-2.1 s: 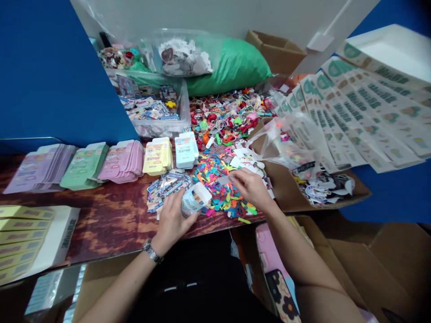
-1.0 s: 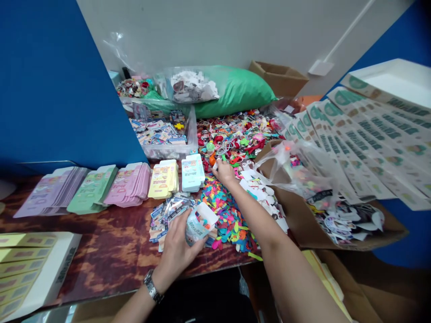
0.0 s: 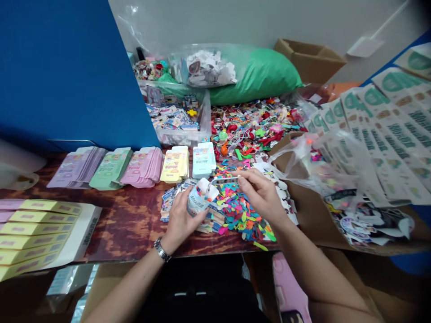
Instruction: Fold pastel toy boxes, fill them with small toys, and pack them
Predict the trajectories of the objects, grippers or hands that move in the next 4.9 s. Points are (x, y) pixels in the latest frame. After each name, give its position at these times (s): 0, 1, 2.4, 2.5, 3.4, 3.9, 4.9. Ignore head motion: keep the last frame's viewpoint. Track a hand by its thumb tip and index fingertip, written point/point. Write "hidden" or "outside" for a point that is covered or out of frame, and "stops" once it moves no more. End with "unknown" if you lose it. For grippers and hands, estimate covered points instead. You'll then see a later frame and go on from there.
light blue toy box: (201, 198) (202, 203) (194, 219) (192, 217) (187, 218) (181, 224) (119, 232)
left hand: (205, 208)/(193, 186) (206, 212)/(194, 189) (202, 225)/(186, 202) (201, 224)/(181, 198) (192, 228)/(173, 201) (189, 231)/(172, 206) (135, 219)/(102, 199)
right hand: (239, 179)/(231, 173) (228, 151)/(227, 152) (210, 215)/(200, 213) (206, 218)/(200, 215) (196, 220)/(189, 200) (187, 235)/(180, 213) (207, 154)/(203, 146)

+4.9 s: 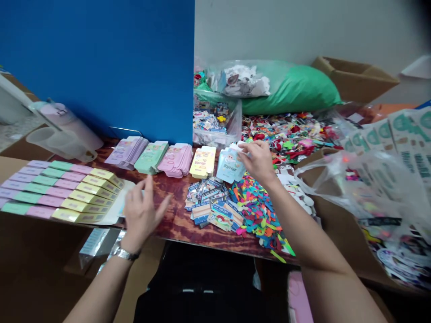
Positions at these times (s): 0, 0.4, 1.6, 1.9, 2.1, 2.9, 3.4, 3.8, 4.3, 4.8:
light blue toy box: (155, 206) (134, 204) stops
light blue toy box: (230, 165) (219, 192) (216, 202) (217, 202) (217, 204) (193, 205) (204, 205) (211, 211) (223, 206) (222, 207)
printed card packet: hidden hidden hidden hidden hidden (221, 208) (235, 199) (221, 197) hidden hidden
left hand: (170, 199)/(152, 176) (225, 204)/(210, 180) (219, 212)/(211, 187) (217, 214)/(207, 185) (216, 214)/(208, 187) (205, 217)/(189, 188) (209, 216)/(198, 194) (218, 218)/(206, 200) (225, 216)/(215, 196) (225, 218)/(214, 196)
right hand: (238, 154)/(235, 147) (222, 196)/(220, 184) (222, 199)/(217, 195) (225, 207)/(223, 188) (221, 213)/(222, 194) (220, 220)/(222, 202) (243, 196)/(251, 179) (234, 204)/(235, 189) (252, 203)/(246, 199) (270, 180)/(269, 180)

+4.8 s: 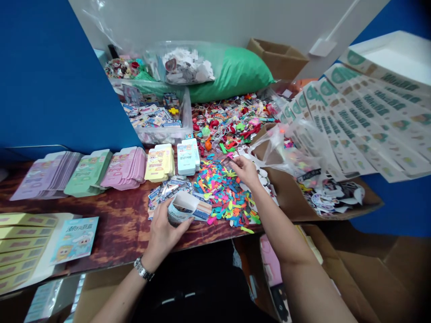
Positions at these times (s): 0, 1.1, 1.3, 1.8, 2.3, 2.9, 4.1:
light blue toy box: (182, 208) (190, 202) (193, 201) (192, 203) (194, 201) (188, 198) (178, 207)
green toy keychain: hidden hidden hidden (222, 148) (216, 150) (214, 137) (167, 188)
left hand: (190, 216)/(175, 198) (195, 210)/(186, 188) (195, 210)/(184, 187) (193, 211)/(183, 188) (195, 209)/(185, 187) (193, 207)/(180, 187) (184, 212)/(171, 194)
right hand: (228, 165)/(228, 165) (198, 205)/(191, 202) (207, 180)/(202, 177) (223, 151)/(223, 148) (218, 152)/(218, 148) (214, 144)/(211, 142) (173, 197)/(164, 188)

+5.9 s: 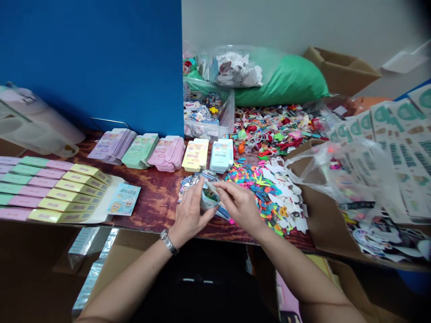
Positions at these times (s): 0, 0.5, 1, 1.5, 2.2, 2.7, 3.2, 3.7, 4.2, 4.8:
light blue toy box: (209, 196) (207, 199) (207, 197) (201, 198) (136, 194) (133, 198) (130, 203) stops
light blue toy box: hidden hidden hidden (219, 154) (218, 156) (220, 154) (207, 184) (206, 191) (206, 198) (205, 195)
left hand: (214, 205)/(202, 178) (212, 205)/(201, 178) (211, 205)/(196, 178) (203, 209)/(195, 182) (152, 199)/(134, 179) (165, 195)/(153, 174) (220, 197)/(195, 168) (210, 202)/(201, 181) (209, 206)/(200, 180) (210, 210)/(191, 177)
right hand: (219, 191)/(211, 186) (217, 198)/(208, 192) (215, 199)/(205, 191) (210, 201)/(205, 182) (226, 155)/(223, 145) (224, 150)/(221, 140) (213, 180)/(209, 172) (215, 198)/(209, 190) (212, 193)/(206, 190) (217, 190)/(213, 178)

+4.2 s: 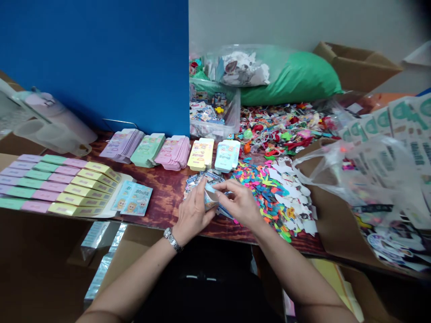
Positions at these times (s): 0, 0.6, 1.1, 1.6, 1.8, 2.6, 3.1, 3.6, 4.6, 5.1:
light blue toy box: (211, 196) (210, 193) (200, 194) (205, 193) (205, 193) (208, 198) (218, 199) (222, 199) (231, 197) (231, 192)
small white sticker: hidden hidden hidden hidden hidden hidden (276, 172) (261, 172) hidden hidden
left hand: (214, 205)/(205, 179) (215, 208)/(197, 175) (208, 207)/(196, 178) (209, 208)/(198, 180) (209, 208)/(198, 181) (209, 205)/(204, 190) (217, 208)/(210, 187) (220, 209)/(214, 187) (224, 207)/(225, 184) (224, 203)/(222, 181)
right hand: (217, 192)/(211, 188) (222, 189)/(218, 177) (228, 207)/(230, 193) (233, 205)/(237, 193) (232, 206)/(237, 193) (241, 197)/(232, 193) (268, 177)/(268, 171) (266, 175)/(264, 172) (236, 195)/(234, 193) (246, 173)/(245, 165)

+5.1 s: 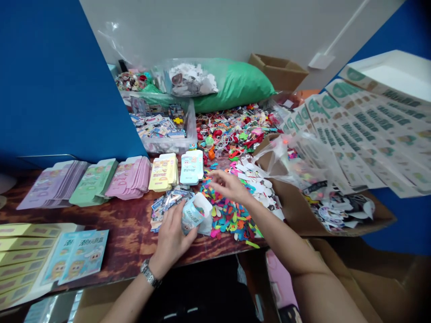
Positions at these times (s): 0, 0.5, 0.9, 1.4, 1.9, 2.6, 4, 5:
light blue toy box: (195, 213) (195, 211) (193, 208) (190, 205) (191, 204) (188, 202) (179, 222) (78, 277)
left hand: (194, 223)/(187, 200) (193, 222)/(184, 199) (193, 218)/(184, 196) (196, 211)/(184, 192) (195, 213)/(182, 193) (192, 211)/(178, 192) (185, 230)/(167, 205) (145, 230)/(124, 210)
right hand: (211, 184)/(209, 176) (216, 156)/(219, 146) (221, 151)/(224, 148) (195, 192)/(195, 190) (228, 156)/(226, 156) (216, 155)/(217, 155) (188, 224)/(174, 218) (190, 170)/(186, 156)

